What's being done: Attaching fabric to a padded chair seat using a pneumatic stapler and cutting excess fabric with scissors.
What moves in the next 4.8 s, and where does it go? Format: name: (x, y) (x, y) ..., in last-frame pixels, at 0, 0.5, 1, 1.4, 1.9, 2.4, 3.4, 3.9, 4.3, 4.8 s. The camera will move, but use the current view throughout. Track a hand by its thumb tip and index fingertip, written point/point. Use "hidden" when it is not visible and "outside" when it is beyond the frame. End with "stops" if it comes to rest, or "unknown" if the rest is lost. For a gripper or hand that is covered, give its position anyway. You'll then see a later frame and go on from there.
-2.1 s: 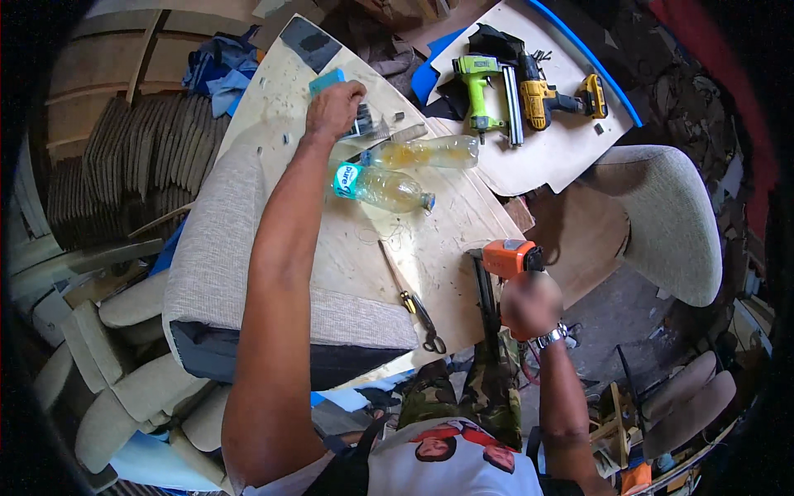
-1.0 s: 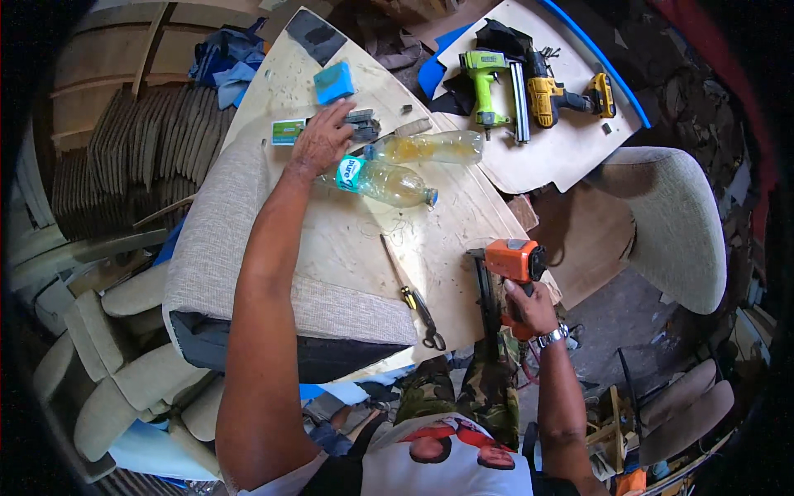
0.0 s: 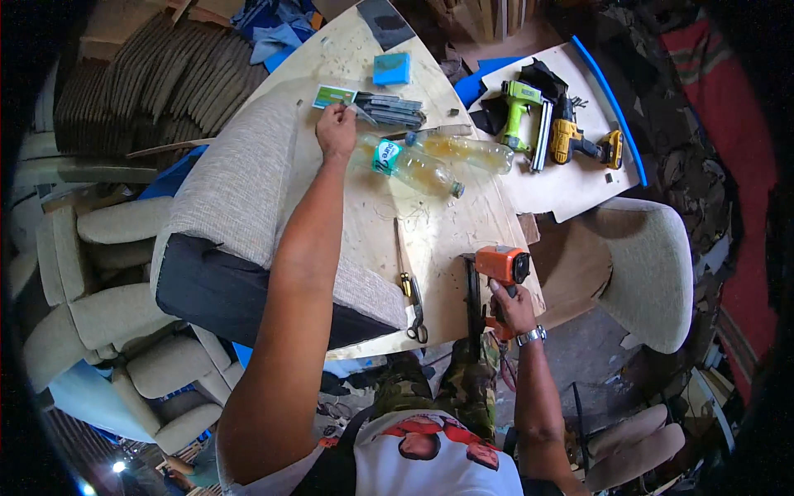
orange pneumatic stapler: (499, 265) (492, 249) (483, 236) (483, 236) (483, 236) (483, 236) (483, 236) (483, 236) (483, 236) hidden
green and white staple box: (334, 97) (334, 97) (343, 96) (337, 97) (345, 106) (353, 124) (355, 126) (354, 103) (356, 177) (268, 443)
bunch of staple strips: (391, 110) (391, 110) (391, 110) (388, 108) (388, 110) (392, 119) (393, 123) (371, 81) (292, 241) (243, 442)
single staple strip: (361, 113) (379, 126) (367, 124) (367, 124) (367, 124) (367, 124) (367, 124) (367, 124) hidden hidden
left hand: (354, 109)/(347, 107) (355, 110)/(347, 110) (325, 90)/(307, 95) (337, 87)/(314, 86) (337, 90)/(317, 93) (335, 108)/(335, 112) (338, 110)/(339, 113) (332, 89)/(345, 88) (308, 198)/(336, 168) (249, 444)/(259, 438)
right hand: (492, 284)/(497, 298) (495, 268)/(508, 260) (507, 226)/(523, 210) (407, 124)/(407, 83) (389, 128)/(397, 97) (399, 130)/(394, 102) (397, 117)/(399, 106) (360, 58)/(366, 48) (227, 221)/(237, 205) (243, 488)/(226, 475)

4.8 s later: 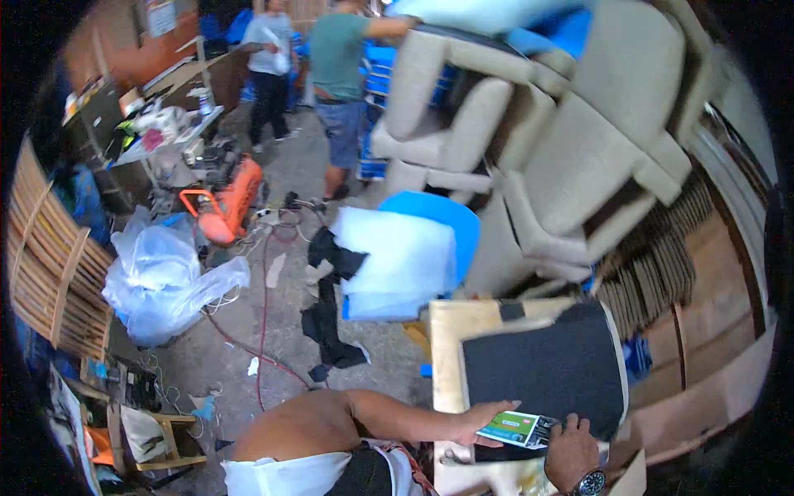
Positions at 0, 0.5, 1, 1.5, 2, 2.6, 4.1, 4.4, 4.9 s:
green and white staple box: (509, 427) (362, 338) (304, 372) (277, 357) (174, 268) (187, 273) (262, 386) (360, 448) (495, 482)
bunch of staple strips: (542, 432) (359, 324) (307, 337) (267, 344) (163, 246) (164, 230) hidden hidden hidden
left hand: (513, 404)/(515, 420) (338, 307)/(353, 325) (288, 348)/(301, 368) (251, 330)/(263, 348) (144, 247)/(156, 257) (160, 251)/(169, 258) (281, 376)/(291, 391) (388, 439)/(382, 454) (439, 421)/(438, 419)
right hand: (544, 445)/(558, 434) (342, 323)/(357, 315) (308, 354)/(314, 346) (245, 328)/(256, 322) (142, 233)/(146, 226) (131, 229)/(138, 219) (232, 412)/(279, 383) (353, 461)/(386, 457) (487, 484)/(498, 493)

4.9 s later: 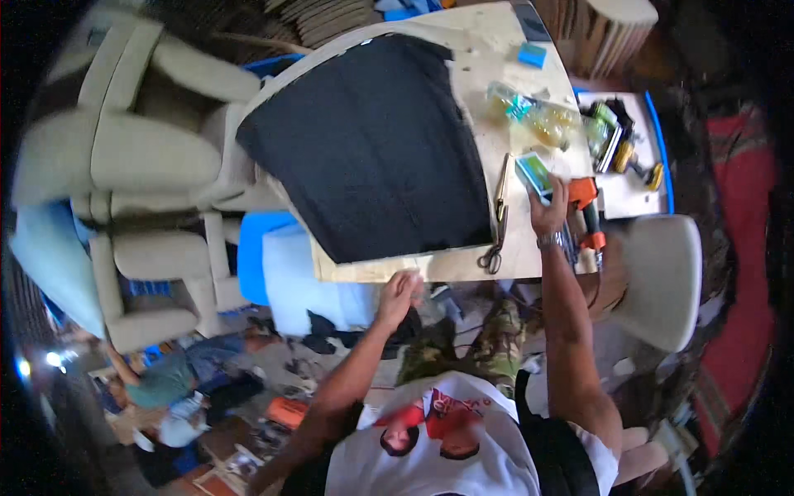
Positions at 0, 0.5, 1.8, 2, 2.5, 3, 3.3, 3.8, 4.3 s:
green and white staple box: (535, 174) (511, 171) (507, 178) stops
grey padded chair seat: (372, 146) (372, 146) (371, 165) (376, 159) (365, 157) (360, 170) stops
black fabric sheet: (370, 151) (370, 151) (356, 169) (361, 163) (364, 162) (360, 176) (366, 179) (360, 175) (370, 175)
left hand: (416, 278)/(417, 272) (409, 80)/(408, 53) (356, 64)/(376, 60) (387, 50)/(389, 51) (424, 41)/(416, 29) (435, 153)/(449, 147) (449, 148)/(454, 140) (450, 155)/(452, 145) (458, 152)/(458, 141)
right hand: (534, 193)/(550, 178) (524, 192)/(534, 169) (481, 246)/(493, 243) (542, 297)/(544, 285) (443, 174)/(467, 170) (457, 244)/(478, 249) (438, 306)/(447, 303) (465, 231)/(473, 233) (544, 237)/(560, 230)

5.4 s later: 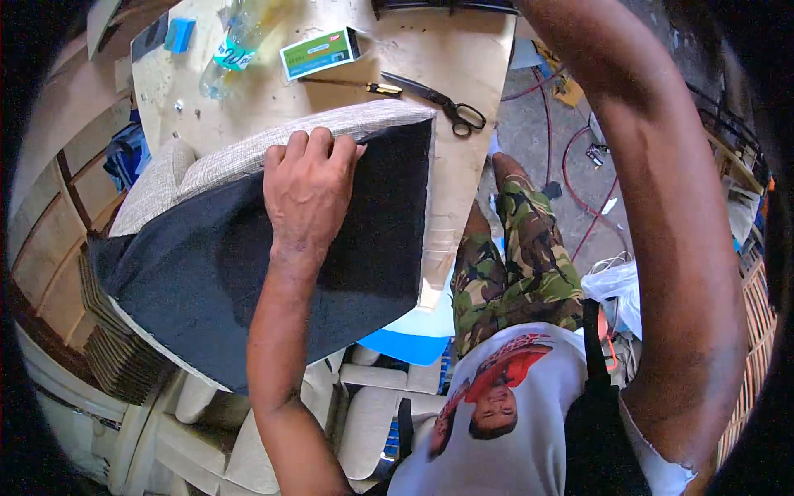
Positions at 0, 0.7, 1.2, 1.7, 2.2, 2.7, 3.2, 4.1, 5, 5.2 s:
orange pneumatic stapler: (416, 4) outside (595, 15) (603, 18) (556, 17) outside hidden (745, 191) (458, 76) (476, 125)
single staple strip: hidden hidden hidden hidden (230, 39) (174, 101) hidden hidden hidden hidden
grey padded chair seat: (279, 236) (276, 241) (276, 241) (276, 241) (276, 241) (276, 241) (276, 241) (276, 241) (271, 249) (268, 249)
left hand: (364, 153)/(343, 151) (405, 64)/(406, 66) (580, 139)/(567, 125) (197, 41)/(195, 36) (231, 57)/(223, 58) (184, 65)/(181, 64) unknown
right hand: outside (593, 16)/(586, 18) (590, 51)/(581, 49) (594, 65)/(588, 58) (557, 69)/(550, 57) (580, 41)/(569, 29) (678, 19)/outside (638, 195)/(627, 153) (492, 84)/(478, 36) (488, 114)/(493, 66)

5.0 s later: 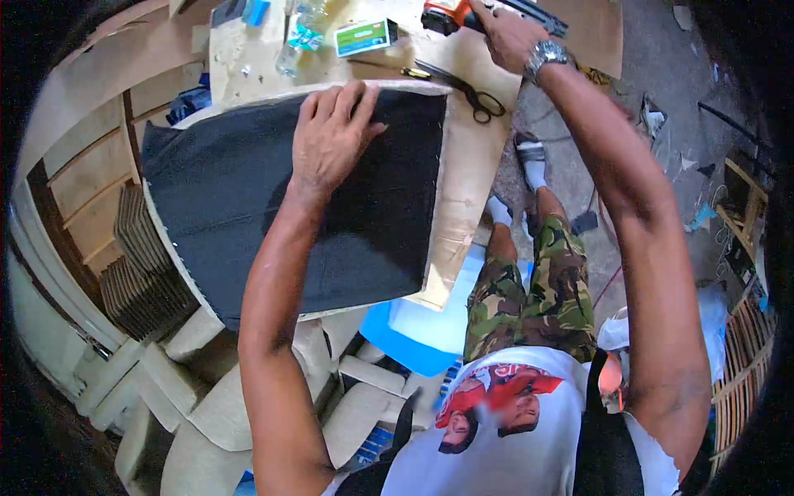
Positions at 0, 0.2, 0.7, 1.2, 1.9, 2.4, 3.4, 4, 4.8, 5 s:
orange pneumatic stapler: (447, 14) (469, 43) (495, 124) (478, 112) (482, 107) (484, 103) (488, 83) (485, 89) (428, 36) (384, 20)
grey padded chair seat: (304, 201) (301, 202) (298, 202) (299, 203) (303, 200) (307, 199) (309, 194) (312, 195) (305, 190) (302, 183)
black fabric sheet: (304, 203) (301, 203) (300, 205) (301, 206) (304, 204) (307, 204) (305, 199) (309, 199) (294, 198) (290, 193)
left hand: (376, 127)/(369, 91) (386, 116)/(374, 88) (402, 100)/(388, 95) (409, 89)/(391, 86) (373, 100)/(357, 92) (382, 79)/(361, 76) (301, 86)/(292, 61) (302, 60)/(283, 60) (289, 31)/(261, 38) (278, 27)/(256, 25)
right hand: (495, 38)/outside (491, 60)/(491, 20) (488, 163)/(491, 166) (471, 146)/(474, 146) (465, 138)/(473, 152) (468, 138)/(476, 151) (465, 119)/(467, 133) (465, 130)/(466, 144) (397, 105)/(412, 111) (356, 95)/(384, 90)

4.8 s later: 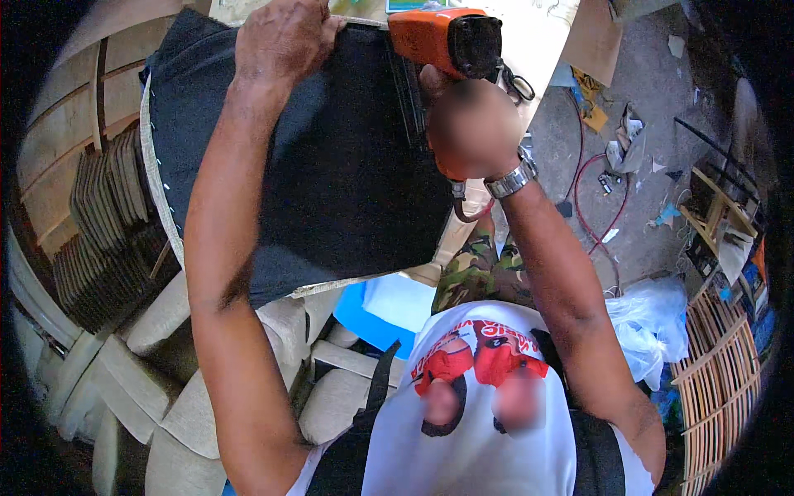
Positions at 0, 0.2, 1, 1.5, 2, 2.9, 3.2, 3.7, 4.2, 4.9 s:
orange pneumatic stapler: (443, 41) (421, 27) outside (507, 8) (482, 55) (452, 49) (447, 50) (394, 23) (389, 21) (327, 19)
grey padded chair seat: (304, 155) (300, 151) (290, 89) (236, 103) (239, 129) (281, 148) (284, 146) (274, 150) (266, 141) (255, 150)
black fabric sheet: (304, 155) (300, 151) (290, 93) (237, 107) (239, 132) (281, 151) (284, 149) (274, 153) (266, 145) (255, 152)
left hand: (344, 18)/(318, 18) (339, 14)/(319, 8) (207, 8)/outside (146, 53)/(141, 29) (144, 44)/(133, 25) (291, 32)/(273, 16) (294, 25)/(271, 20) (280, 23)/(263, 28) (246, 39)/(232, 36) (233, 36)/(217, 39)
right hand: (420, 81)/(422, 88) (400, 70)/(408, 71) (546, 28)/(541, 38) (500, 48)/(498, 45) (474, 104)/(474, 103) (443, 111)/(440, 110) (438, 107)/(434, 100) (383, 74)/(388, 78) (374, 70)/(380, 72) (313, 73)/(327, 73)

